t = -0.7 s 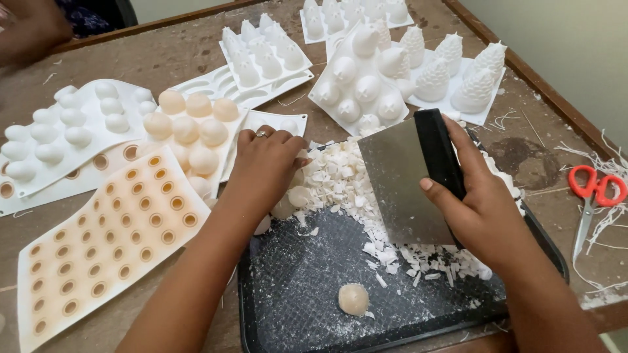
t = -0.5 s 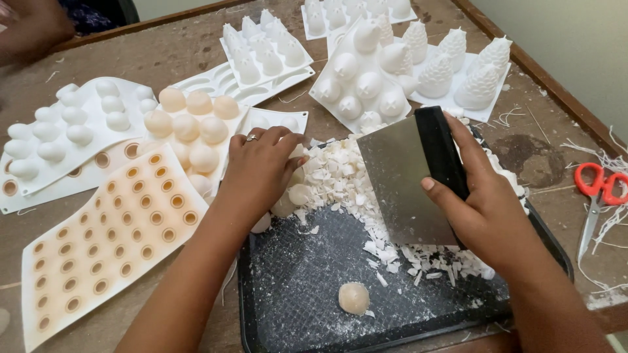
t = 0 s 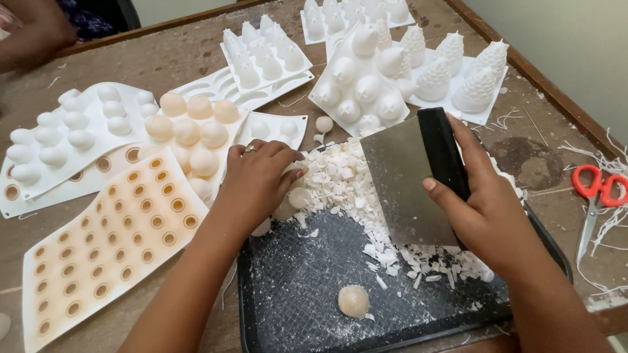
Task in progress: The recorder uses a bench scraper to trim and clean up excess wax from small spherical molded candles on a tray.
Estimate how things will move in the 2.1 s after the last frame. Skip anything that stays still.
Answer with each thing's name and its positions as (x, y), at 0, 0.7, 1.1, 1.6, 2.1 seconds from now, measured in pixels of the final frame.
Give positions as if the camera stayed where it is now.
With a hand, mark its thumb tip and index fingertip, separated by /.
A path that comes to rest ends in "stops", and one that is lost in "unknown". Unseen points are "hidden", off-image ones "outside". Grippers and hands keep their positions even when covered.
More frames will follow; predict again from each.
steel bench scraper with black handle: (416, 178) (436, 165) (430, 167) (425, 163) (382, 239)
small round wax candle: (353, 301) (353, 301) (353, 301) (353, 301) (327, 275)
small round wax candle: hidden (294, 193) (306, 146) (300, 142) (300, 142)
left hand: (302, 173)/(299, 160) (297, 210)/(296, 181) (310, 156)/(301, 141) (341, 309)/(341, 267) (329, 296)/(318, 266)
right hand: (428, 185)/(448, 119) (447, 169)/(489, 103) (440, 169)/(477, 104) (437, 169)/(467, 102) (384, 244)/(393, 172)

